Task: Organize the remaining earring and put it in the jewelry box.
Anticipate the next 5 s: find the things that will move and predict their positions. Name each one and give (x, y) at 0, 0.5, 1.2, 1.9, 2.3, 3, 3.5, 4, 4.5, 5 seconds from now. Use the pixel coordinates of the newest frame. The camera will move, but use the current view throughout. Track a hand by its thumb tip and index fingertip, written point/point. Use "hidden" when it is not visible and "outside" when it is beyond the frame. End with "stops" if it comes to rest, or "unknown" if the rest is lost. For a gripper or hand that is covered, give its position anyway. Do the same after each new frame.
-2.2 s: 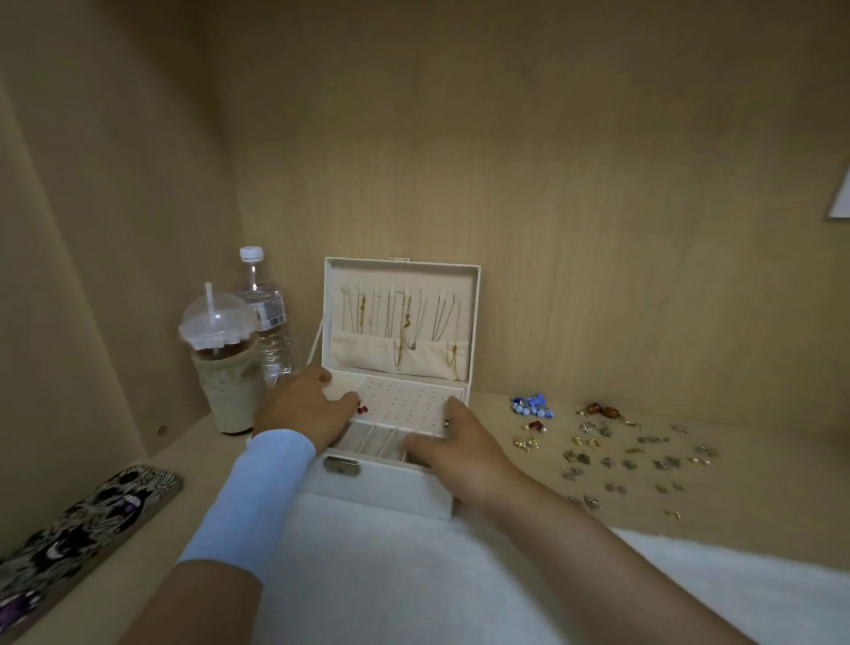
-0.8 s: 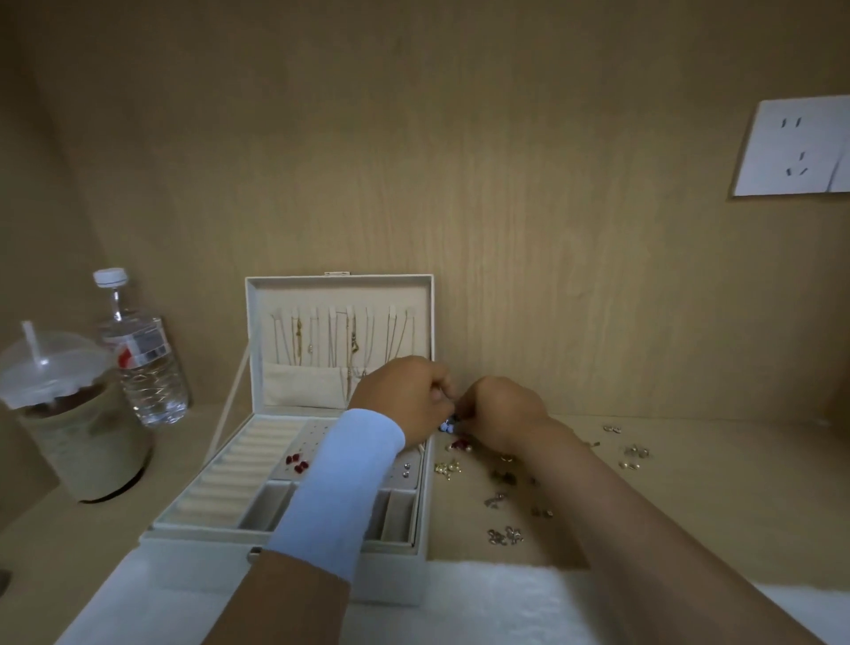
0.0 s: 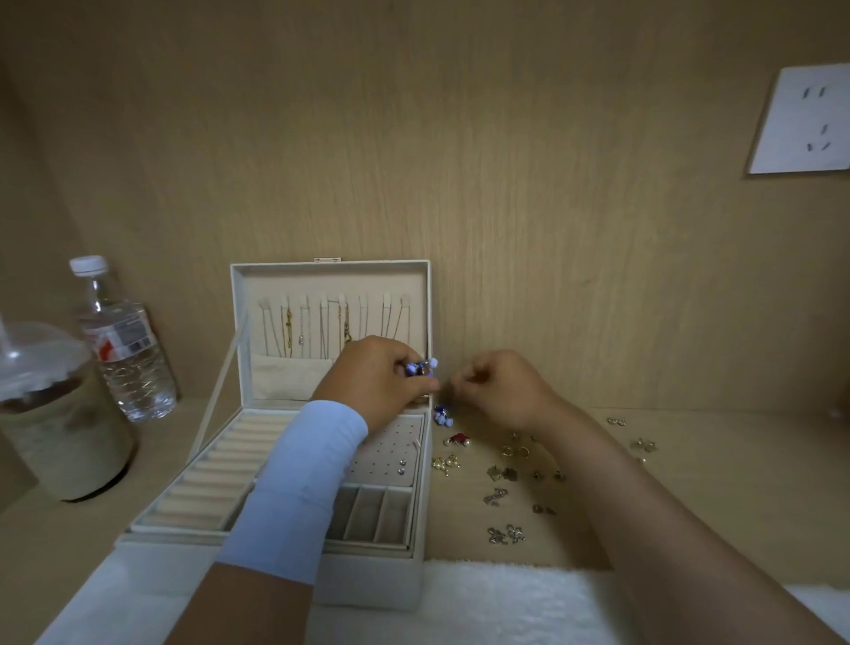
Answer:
blue beaded bow earring: (420, 367) (406, 360) (313, 394) (244, 402) (257, 405) (266, 424) (257, 469) (250, 496) (246, 500) (259, 493)
blue beaded bow earring: (442, 416) (442, 410) (350, 480) (240, 511) (244, 520) stops
left hand: (436, 381)/(425, 380) (422, 368)/(424, 370) (312, 403)/(321, 387) (246, 390)/(255, 384) (252, 394)/(261, 390) (245, 493)/(248, 488) (250, 517)/(243, 510) (237, 500)/(237, 502) (229, 476)/(239, 478) (257, 468)/(260, 481)
right hand: (456, 383)/(452, 390) (452, 399)/(445, 411) (353, 453)/(335, 464) (238, 486)/(233, 491) (273, 426)/(269, 439) (275, 422)/(275, 429) (259, 455)/(263, 474) (238, 485)/(248, 480) (249, 488)/(248, 492) (260, 476)/(261, 487)

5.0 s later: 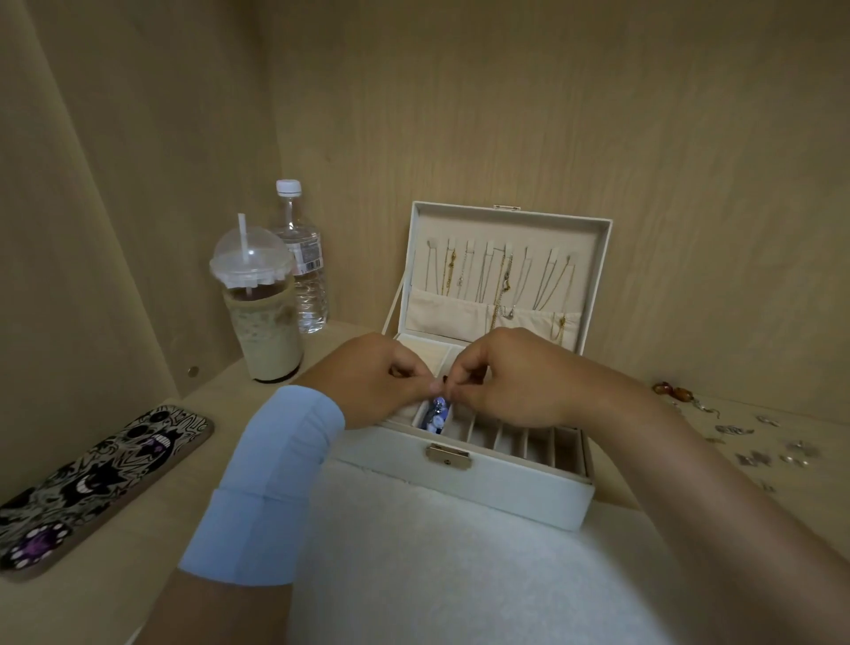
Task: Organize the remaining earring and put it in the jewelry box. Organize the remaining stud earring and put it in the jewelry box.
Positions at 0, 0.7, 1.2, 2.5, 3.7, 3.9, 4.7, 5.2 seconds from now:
amber and red drop earring: (661, 388) (661, 388) (661, 388) hidden (478, 335) (464, 338) (444, 335) (455, 345)
amber and red drop earring: (683, 395) (683, 395) (683, 395) hidden (535, 353) (494, 366) (458, 422) (458, 430)
left hand: (442, 381)/(441, 393) (438, 404)/(438, 392) (439, 383)/(443, 382) (666, 388)/(652, 384) (485, 341)/(494, 321) (465, 340)/(477, 323) (449, 331)/(455, 321) (456, 342)/(460, 329)
right hand: (445, 388)/(442, 398) (440, 398)/(435, 408) (450, 395)/(446, 392) (687, 387)/(679, 385) (530, 350)/(512, 334) (492, 355)/(479, 349) (447, 415)/(446, 413) (465, 381)/(464, 385)

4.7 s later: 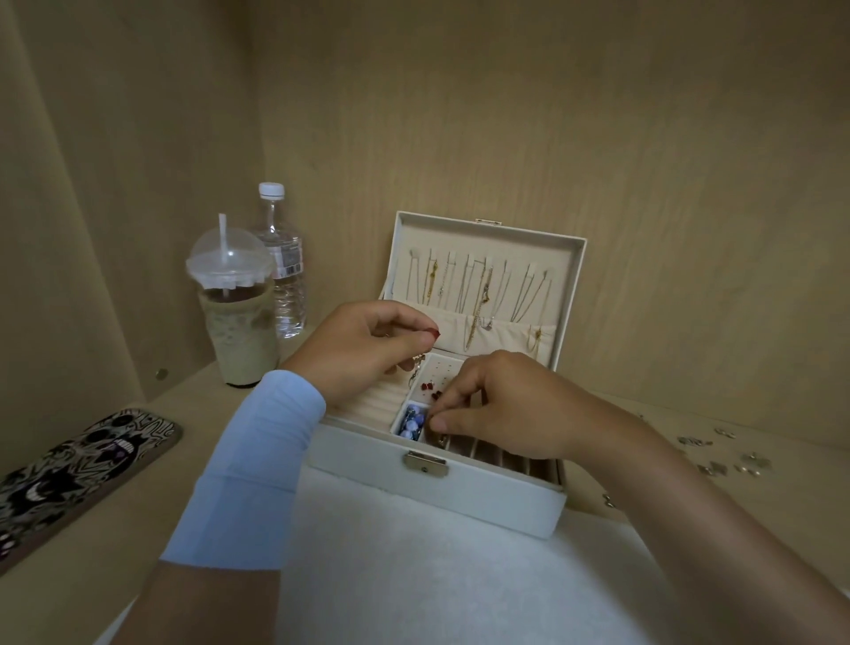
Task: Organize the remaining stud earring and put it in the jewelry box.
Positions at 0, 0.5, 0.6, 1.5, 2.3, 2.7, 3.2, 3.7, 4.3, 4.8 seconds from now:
amber and red drop earring: (425, 343) (437, 354) (443, 355) (460, 387) (440, 410) (437, 421) stops
left hand: (430, 339)/(437, 330) (437, 350)/(441, 337) (441, 352)/(440, 348) (451, 416)/(445, 426) (429, 398)/(439, 398) (428, 408)/(436, 406) (440, 434)/(439, 403) (440, 404)/(444, 411) (444, 425)/(456, 427) (441, 424)/(450, 427)
right hand: (426, 422)/(425, 421) (444, 389)/(443, 394) (458, 369)/(447, 347) (462, 383)/(460, 374) (439, 413)/(437, 403) (440, 417)/(436, 411) (447, 400)/(441, 409) (446, 406)/(442, 416) (449, 409)/(444, 413) (450, 403)/(447, 408)

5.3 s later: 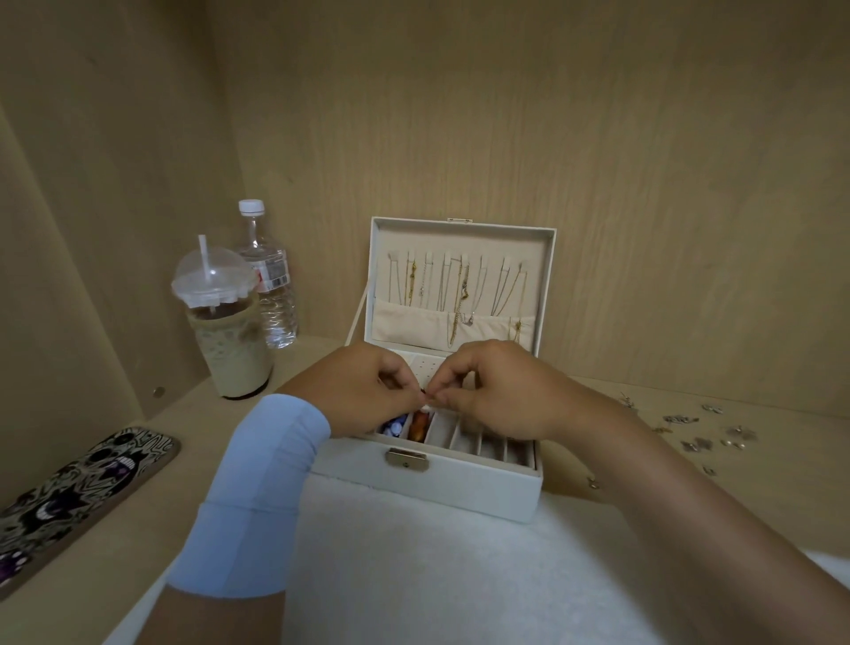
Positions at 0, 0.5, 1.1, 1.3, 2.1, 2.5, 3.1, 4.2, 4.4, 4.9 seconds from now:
red and pearl stud earring: hidden (567, 404) (565, 357) (556, 353) (531, 328) (493, 328) hidden (404, 323) (405, 316) (422, 305)
red and pearl stud earring: hidden (557, 399) (557, 399) (557, 399) (555, 350) (507, 325) (414, 299) (420, 357) stops
left hand: (424, 395)/(422, 403) (572, 372)/(570, 369) (575, 371)/(573, 355) (576, 364)/(559, 350) (513, 332)/(541, 334) (494, 333)/(503, 329) (409, 307)/(418, 303) (396, 316)/(415, 313) (401, 313)/(411, 311) (418, 301)/(423, 303)
right hand: (435, 394)/(426, 396) (578, 388)/(569, 386) (568, 355)/(568, 357) (561, 342)/(556, 354) (556, 342)/(552, 352) (506, 319)/(502, 326) (421, 299)/(424, 302) (423, 360)/(416, 359) (427, 352)/(416, 354) (426, 317)/(423, 302)

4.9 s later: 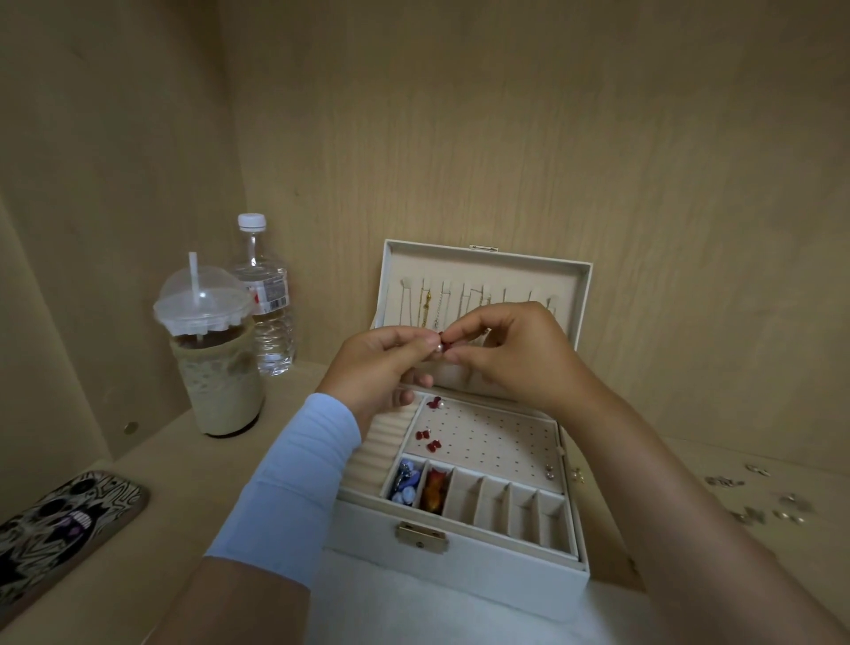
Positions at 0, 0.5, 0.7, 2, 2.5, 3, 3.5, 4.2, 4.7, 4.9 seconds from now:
red and pearl stud earring: (441, 344) (451, 351) (451, 369) (442, 409) stops
gold stud earring: (578, 473) (578, 473) (578, 473) (578, 473) (578, 473) (578, 468) (584, 399) (546, 373) (501, 342) hidden
gold stud earring: (571, 478) (571, 478) (571, 478) (571, 478) (571, 478) (571, 478) (571, 478) (589, 435) (526, 347) (499, 339)
left hand: (436, 338)/(441, 339) (444, 351)/(446, 348) (436, 360)/(443, 362) (432, 393)/(444, 398) (537, 386)/(545, 380) (596, 445)/(594, 431) (597, 409)/(594, 397) (552, 379)/(565, 375) (508, 349)/(521, 341) (482, 349)/(492, 344)
right hand: (445, 357)/(442, 340) (445, 365)/(443, 346) (452, 378)/(448, 372) (446, 411)/(442, 409) (592, 428)/(588, 432) (585, 455)/(576, 457) (592, 409)/(589, 421) (584, 430)/(582, 440) (528, 336)/(520, 370) (502, 330)/(496, 369)

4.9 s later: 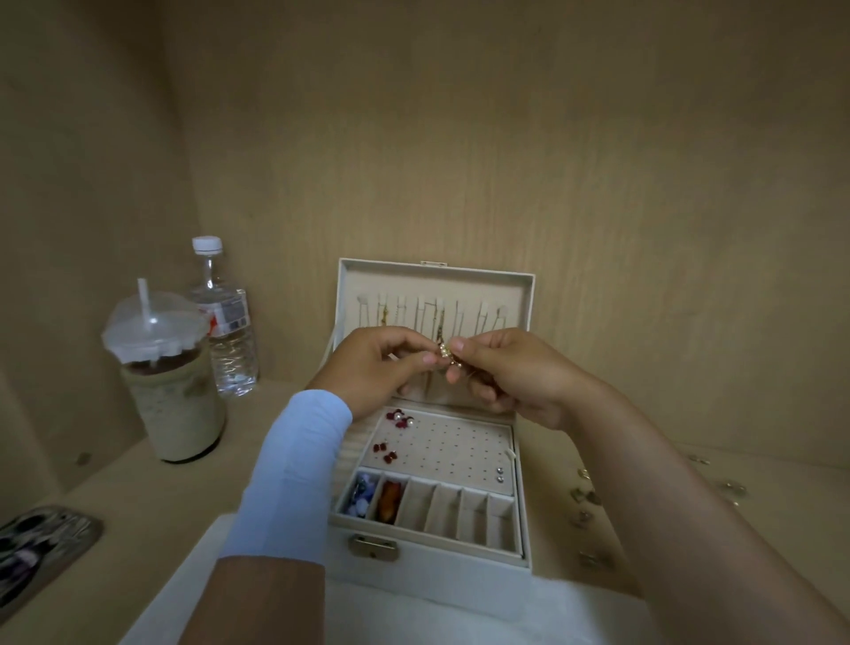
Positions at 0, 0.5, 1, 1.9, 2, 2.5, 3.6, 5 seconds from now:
gold stud earring: hidden hidden hidden (402, 382) (401, 382) (416, 380) (427, 415) (435, 425)
gold stud earring: (446, 351) (429, 374) (423, 409) (420, 415) stops
left hand: (433, 360)/(442, 356) (424, 377)/(428, 381) (402, 362)/(411, 356) (405, 363)/(411, 363) (407, 363)/(414, 362) (419, 364)/(418, 365) (422, 410)/(424, 412) (582, 451)/(589, 452)
right hand: (451, 341)/(447, 379) (428, 394)/(427, 372) (416, 413)/(414, 404) (421, 410)/(413, 409) (417, 414)/(414, 411) (434, 365)/(429, 342) (422, 423)/(432, 415) (608, 487)/(599, 481)

